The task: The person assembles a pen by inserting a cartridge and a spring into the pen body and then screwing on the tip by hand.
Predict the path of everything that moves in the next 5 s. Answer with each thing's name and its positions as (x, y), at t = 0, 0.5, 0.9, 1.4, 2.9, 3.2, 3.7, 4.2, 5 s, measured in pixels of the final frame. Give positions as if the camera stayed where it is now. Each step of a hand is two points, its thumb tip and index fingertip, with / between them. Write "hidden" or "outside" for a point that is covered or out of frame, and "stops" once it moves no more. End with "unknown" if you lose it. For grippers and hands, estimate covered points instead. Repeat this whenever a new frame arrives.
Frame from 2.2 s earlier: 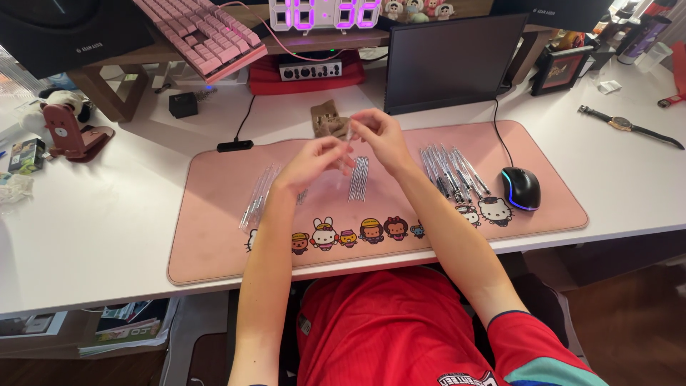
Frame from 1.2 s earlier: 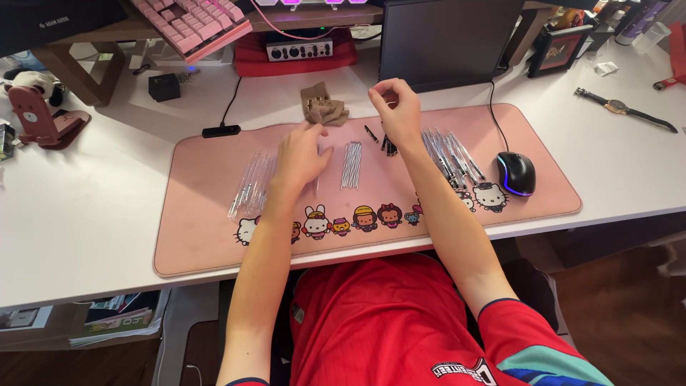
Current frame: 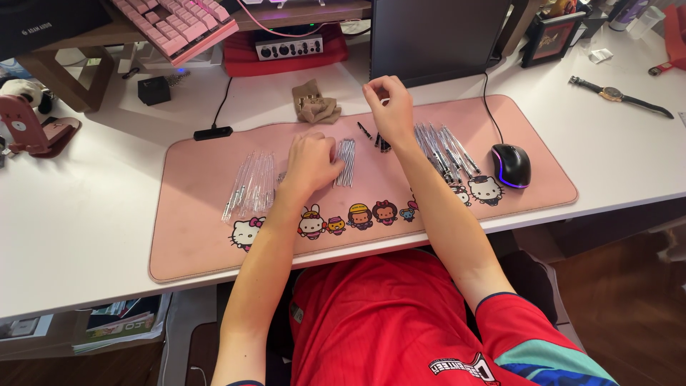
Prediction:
white ink cartridge: hidden hidden hidden hidden (327, 106) (309, 94) (287, 81) (318, 85) (324, 86)
left hand: (338, 162)/(328, 160) (338, 161)/(327, 160) (338, 162)/(327, 161) (334, 162)/(327, 158) (327, 119)/(328, 116) (311, 112)/(312, 111) (292, 98)/(291, 98) (316, 106)/(314, 102) (321, 112)/(320, 108)
right hand: (367, 85)/(366, 90) (366, 86)/(365, 90) (366, 86)/(365, 90) (365, 87)/(364, 90) (317, 92)/(318, 96) (309, 68)/(302, 81) (313, 107)/(307, 100) (330, 87)/(331, 89) (321, 98)/(318, 100)

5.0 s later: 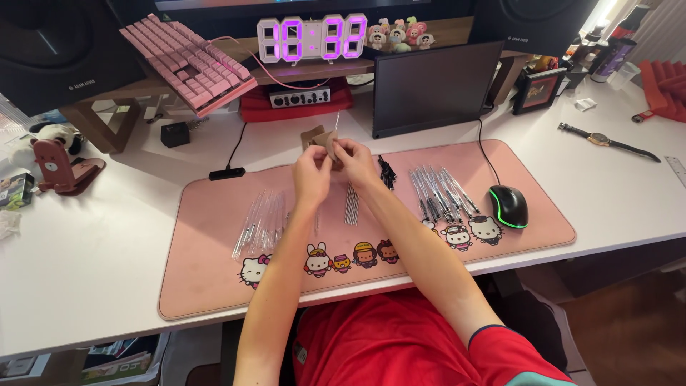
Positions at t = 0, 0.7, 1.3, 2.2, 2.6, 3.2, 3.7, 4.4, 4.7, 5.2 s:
white ink cartridge: (334, 133) (338, 136) (345, 144) (334, 139) (339, 149) (339, 156) (340, 158) (309, 137) (310, 151) (320, 152)
left hand: (332, 156)/(330, 153) (333, 158)/(334, 154) (341, 164)/(339, 160) (335, 156)/(333, 161) (341, 162)/(338, 166) (340, 162)/(338, 163) (334, 159)/(339, 157) (310, 140)/(314, 134) (312, 143)/(317, 145) (324, 152)/(328, 154)
right hand: (331, 143)/(328, 144) (339, 134)/(335, 139) (351, 129)/(347, 134) (335, 137)/(330, 143) (343, 132)/(337, 138) (339, 135)/(334, 139) (343, 134)/(337, 140) (351, 129)/(345, 134) (345, 129)/(339, 134) (324, 142)/(320, 143)

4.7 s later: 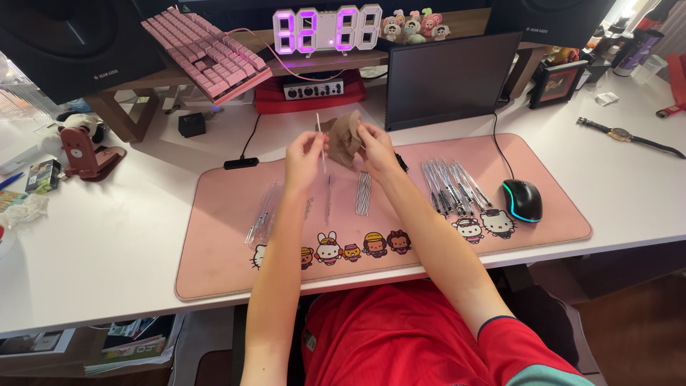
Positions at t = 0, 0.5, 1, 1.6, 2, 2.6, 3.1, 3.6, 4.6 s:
white ink cartridge: (320, 143) (331, 144) (338, 143) (336, 134) (337, 130) (347, 140) (344, 135) (343, 131) (354, 150)
left hand: (323, 134)/(328, 136) (335, 143)/(338, 146) (339, 150)/(340, 146) (339, 151)/(339, 145) (337, 153)/(336, 147) (347, 156)/(344, 152) (344, 155)/(343, 152) (342, 153)/(340, 149) (355, 155)/(358, 144)
right hand: (357, 122)/(351, 127) (335, 134)/(331, 135) (348, 128)/(343, 131) (335, 135)/(332, 137) (338, 135)/(336, 137) (351, 126)/(347, 134) (346, 129)/(344, 134) (341, 133)/(340, 138) (356, 125)/(351, 129)

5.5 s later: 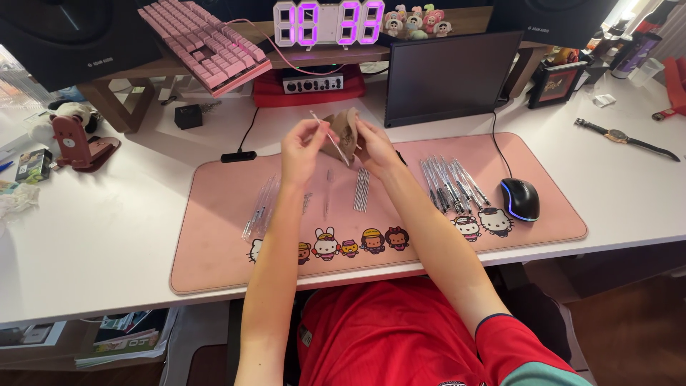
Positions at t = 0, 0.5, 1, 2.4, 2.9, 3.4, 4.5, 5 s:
white ink cartridge: (330, 137) (335, 157) (342, 140) (338, 126) (341, 129) (345, 137) (349, 133) (324, 143)
left hand: (327, 123)/(330, 122) (340, 139)/(326, 131) (344, 145)/(344, 147) (341, 138)/(342, 141) (341, 140)/(341, 142) (344, 146)/(342, 132) (346, 138)/(351, 130) (329, 127)/(332, 144)
right hand: (355, 119)/(349, 121) (338, 129)/(332, 132) (353, 116)/(346, 121) (339, 127)/(336, 133) (342, 124)/(339, 129) (345, 121)/(341, 130) (355, 116)/(348, 121) (341, 123)/(335, 125)

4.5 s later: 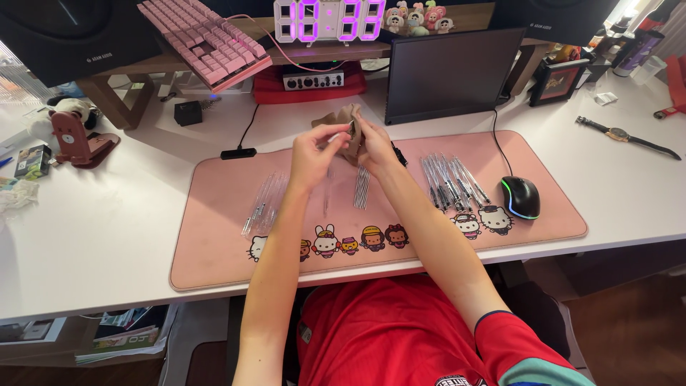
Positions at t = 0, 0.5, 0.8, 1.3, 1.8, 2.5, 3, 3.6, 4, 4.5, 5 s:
white ink cartridge: (349, 131) (325, 140) (329, 151) (343, 133) (329, 125) (332, 143) (316, 120) (320, 124) (348, 138) (366, 135) (372, 136)
brown wiping cloth: (343, 129) (339, 131) (337, 129) (342, 128) (341, 132) (337, 129) (341, 109) (338, 130) (348, 127) stops
left hand: (347, 136)/(351, 128) (330, 125)/(332, 141) (338, 133)/(341, 145) (344, 142)/(346, 144) (334, 132)/(334, 131) (338, 139)/(337, 139) (319, 129)/(321, 135) (325, 131)/(326, 133) (348, 150)/(350, 150) (339, 165)/(328, 160) (337, 168)/(329, 165)
right hand: (355, 114)/(348, 119) (341, 120)/(335, 123) (333, 127)/(328, 132) (347, 117)/(342, 123) (340, 119)/(337, 122) (336, 118)/(334, 124) (343, 78)/(343, 82) (343, 127)/(340, 122) (352, 124)/(345, 124) (378, 121)/(379, 115) (379, 122)/(381, 109)

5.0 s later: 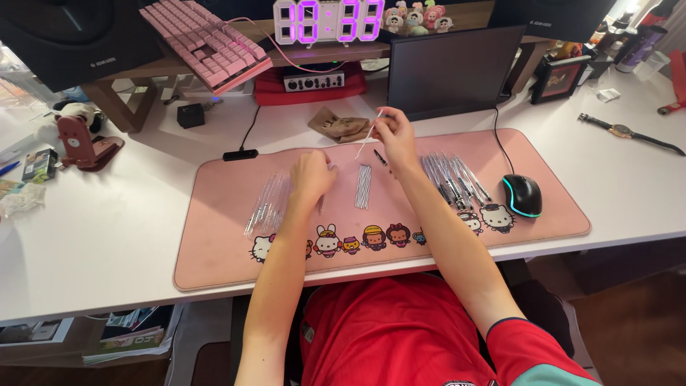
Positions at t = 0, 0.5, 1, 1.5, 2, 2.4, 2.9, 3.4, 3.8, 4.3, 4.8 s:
clear pen barrel: (323, 195) (337, 178) (339, 177) (338, 174) (337, 170) (334, 165) (326, 185) stops
white ink cartridge: (369, 135) (373, 127) (376, 123) (357, 135) (341, 157) (334, 163) (326, 184) stops
black pen tip piece: (381, 158) (381, 158) (381, 158) (381, 158) (381, 158) (381, 158) (381, 158) (373, 154) (339, 144) (288, 128) (298, 132)
left hand: (335, 168)/(327, 165) (350, 155)/(355, 151) (351, 152)/(357, 149) (350, 149)/(355, 144) (345, 144)/(349, 138) (339, 140)/(336, 134) (332, 164)/(325, 156) (325, 152)/(315, 150) (337, 138)/(338, 138) (291, 121)/(293, 126) (313, 128)/(313, 126)
right hand: (376, 121)/(378, 109) (386, 112)/(391, 101) (390, 110)/(394, 100) (363, 122)/(365, 112) (347, 132)/(344, 130) (347, 138)/(340, 126) (404, 154)/(409, 153) (382, 154)/(384, 153) (340, 143)/(344, 141) (324, 134)/(325, 119) (343, 105)/(342, 104)

